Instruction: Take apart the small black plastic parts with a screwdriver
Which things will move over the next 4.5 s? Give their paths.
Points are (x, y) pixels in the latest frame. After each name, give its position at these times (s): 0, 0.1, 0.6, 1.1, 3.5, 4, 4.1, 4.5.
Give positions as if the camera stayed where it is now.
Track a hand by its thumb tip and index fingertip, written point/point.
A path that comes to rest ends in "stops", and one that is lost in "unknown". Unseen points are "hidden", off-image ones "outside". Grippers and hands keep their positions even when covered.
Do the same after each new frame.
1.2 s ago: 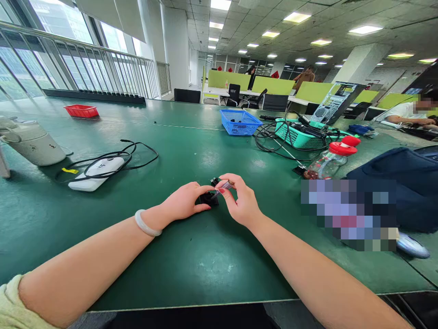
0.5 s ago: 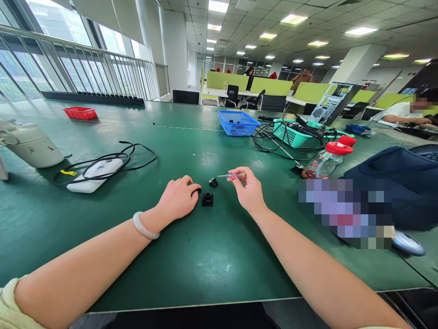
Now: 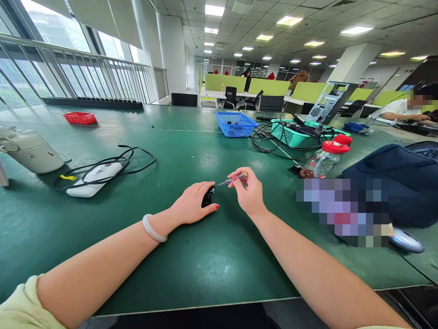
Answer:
black plastic housing: (207, 199) (207, 199) (208, 200) (153, 213) (63, 215) (68, 217) stops
black plastic housing: hidden hidden hidden hidden hidden hidden (44, 226) (50, 209)
left hand: (216, 205)/(215, 185) (215, 205)/(216, 186) (213, 204)/(219, 196) (158, 213)/(165, 209) (73, 207)/(70, 206) unknown

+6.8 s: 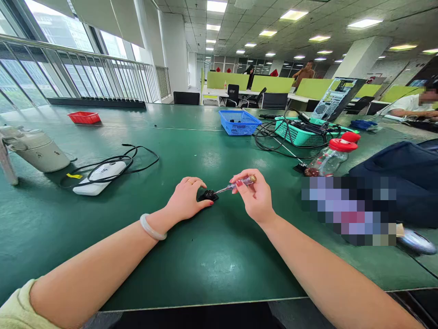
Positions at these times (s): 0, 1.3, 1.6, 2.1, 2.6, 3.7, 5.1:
small clear-handled screwdriver: (235, 185) (212, 215) (229, 190) (236, 181) (231, 184) (230, 192) (233, 189)
right hand: (237, 180)/(237, 180) (209, 222)/(208, 224) (227, 190)/(226, 189) (241, 175)/(239, 179) (235, 178)/(234, 181) (225, 189)/(225, 195) (233, 182)/(234, 191)

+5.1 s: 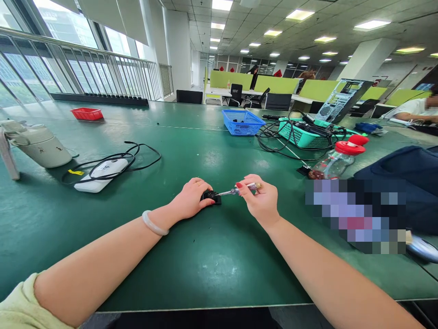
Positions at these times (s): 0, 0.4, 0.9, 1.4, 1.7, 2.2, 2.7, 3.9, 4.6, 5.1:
small clear-handled screwdriver: (237, 190) (240, 190) (230, 210) (230, 213) (235, 202) (243, 195) (240, 194) (239, 187) stops
right hand: (237, 182)/(237, 192) (239, 180)/(240, 189) (219, 206)/(227, 215) (221, 210)/(224, 218) (232, 197)/(231, 208) (244, 184)/(240, 200) (242, 184)/(239, 198) (240, 166)/(240, 184) (244, 168)/(242, 183) (243, 167)/(240, 186)

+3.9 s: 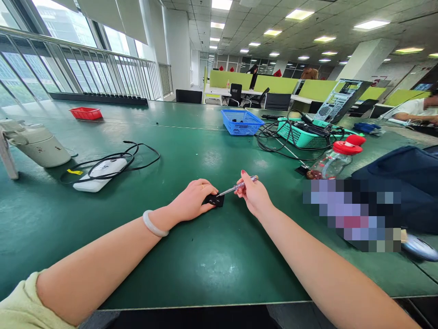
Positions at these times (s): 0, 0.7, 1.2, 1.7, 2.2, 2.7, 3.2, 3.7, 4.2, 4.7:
small clear-handled screwdriver: (237, 186) (237, 185) (239, 187) (235, 188) (238, 190) (237, 191) (235, 190) (233, 194) (229, 198) (247, 189)
flat black plastic frame: hidden hidden hidden (211, 203) (214, 204) (214, 203) (217, 207) (217, 205) (212, 204) (202, 177)
left hand: (214, 204)/(217, 197) (213, 201)/(218, 192) (213, 199)/(216, 193) (202, 186)/(200, 180) (211, 205)/(217, 193) (210, 206)/(218, 187) (214, 211)/(220, 189) (214, 211)/(220, 187) (216, 208)/(220, 190) (201, 180)/(204, 171)
right hand: (239, 166)/(238, 184) (242, 168)/(241, 182) (242, 166)/(238, 185) (237, 170)/(236, 188) (237, 173)/(240, 191) (230, 178)/(237, 191) (229, 178)/(236, 190) (234, 187)/(240, 181) (216, 200)/(223, 192) (254, 175)/(253, 178)

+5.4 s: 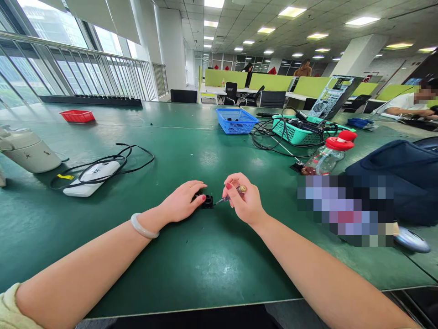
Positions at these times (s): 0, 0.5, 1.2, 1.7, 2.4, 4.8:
black plastic housing: (207, 201) (204, 203) (77, 211) stops
left hand: (204, 195)/(207, 189) (212, 207)/(208, 199) (84, 208)/(85, 205) (50, 197)/(46, 199) (65, 190)/(73, 190) (70, 202)/(71, 193)
right hand: (226, 183)/(225, 187) (233, 176)/(230, 182) stops

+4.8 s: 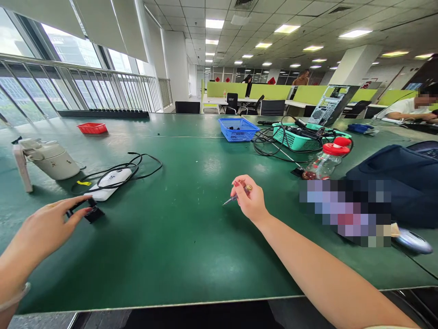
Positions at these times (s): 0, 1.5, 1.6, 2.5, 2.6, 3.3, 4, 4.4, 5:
small clear-handled screwdriver: (237, 196) (234, 180) (232, 185) (224, 197) (223, 199) (214, 211) (232, 185) stops
black plastic housing: (79, 207) (206, 196) (205, 196) (206, 195) (206, 195) (207, 195) (210, 199) stops
left hand: (90, 206)/(89, 198) (208, 201)/(211, 184) (207, 203)/(210, 185) (209, 200)/(210, 194) (210, 200)/(209, 194) (208, 200)/(209, 194) (213, 203)/(214, 198) stops
right hand: (234, 181)/(232, 187) (233, 181)/(236, 177) (231, 183)/(234, 179) (222, 198)/(220, 197) (221, 200)/(218, 200) (214, 217)/(209, 224) (233, 180)/(239, 178) (235, 179)/(241, 177) (236, 179)/(241, 177)

